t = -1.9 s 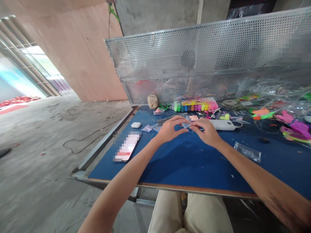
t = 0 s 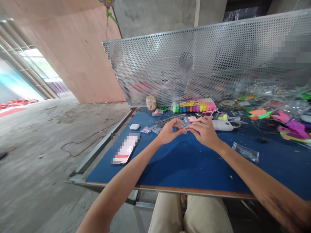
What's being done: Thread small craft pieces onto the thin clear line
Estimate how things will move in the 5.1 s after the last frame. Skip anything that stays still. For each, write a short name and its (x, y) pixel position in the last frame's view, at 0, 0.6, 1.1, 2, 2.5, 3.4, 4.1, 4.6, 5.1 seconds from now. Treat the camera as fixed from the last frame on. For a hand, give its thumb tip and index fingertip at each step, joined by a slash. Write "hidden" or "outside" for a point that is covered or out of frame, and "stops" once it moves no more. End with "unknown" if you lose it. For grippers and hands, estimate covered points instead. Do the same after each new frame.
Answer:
thin clear line: (187, 130) (187, 130) (186, 131) (187, 131) (187, 129) (186, 129) (180, 144) (179, 138) (189, 138)
left hand: (186, 131)/(185, 126) (183, 131)/(187, 122) (183, 134)/(185, 129) (187, 132)/(184, 126) (187, 127)/(185, 126) (186, 127)/(184, 125) (189, 138)/(187, 130) (188, 136)/(185, 127) (187, 135)/(191, 129)
right hand: (189, 129)/(187, 129) (189, 128)/(188, 131) (188, 130)/(186, 131) (189, 130)/(186, 130) (188, 130)/(186, 129) (188, 129)/(187, 130) (190, 130)/(188, 131) (188, 134)/(187, 134) (189, 135)/(186, 137)

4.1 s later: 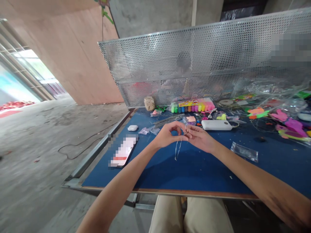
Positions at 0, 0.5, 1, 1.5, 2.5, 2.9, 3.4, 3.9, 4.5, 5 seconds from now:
thin clear line: (179, 145) (177, 139) (188, 139) (189, 142) (176, 137) (186, 132) (184, 127) (184, 130) (184, 132) (183, 133)
left hand: (188, 139)/(186, 131) (186, 136)/(184, 128) (186, 135)/(189, 129) (185, 137)/(184, 135) (185, 134)/(183, 132) (186, 130)/(183, 134) (177, 125)/(179, 121) (181, 131)/(184, 129) (184, 132)/(185, 133) (182, 135)/(183, 134)
right hand: (188, 131)/(187, 132) (187, 135)/(185, 135) (188, 136)/(185, 138) (187, 137)/(185, 138) (186, 133)/(187, 134) (188, 130)/(188, 131) (188, 127)/(189, 130) (187, 130)/(187, 134) (186, 131)/(187, 135) (185, 132)/(186, 136)

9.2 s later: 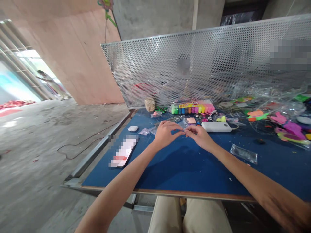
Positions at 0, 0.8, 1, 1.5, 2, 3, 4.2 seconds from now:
thin clear line: (185, 132) (184, 130) (184, 129) (186, 130) (191, 136) (182, 140) (179, 135)
left hand: (184, 132)/(183, 131) (182, 129)/(181, 131) (182, 128)/(182, 130) (167, 115)/(179, 125) (186, 136)/(188, 132) (185, 135)/(183, 134) (184, 132)/(182, 133)

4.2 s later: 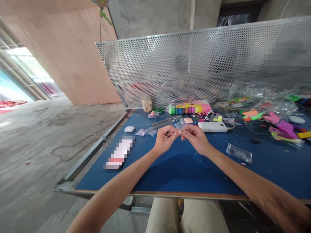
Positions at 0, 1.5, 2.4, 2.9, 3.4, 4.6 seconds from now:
thin clear line: (175, 135) (181, 131) stops

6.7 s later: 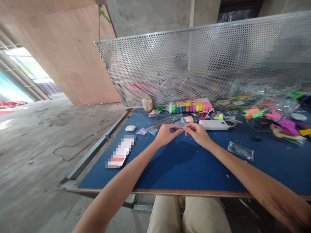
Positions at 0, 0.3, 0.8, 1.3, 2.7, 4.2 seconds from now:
left hand: (183, 130)/(183, 131) (181, 129)/(182, 131) (181, 129)/(182, 133) (181, 131)/(182, 126) (182, 133)/(181, 130) (182, 128)/(181, 123)

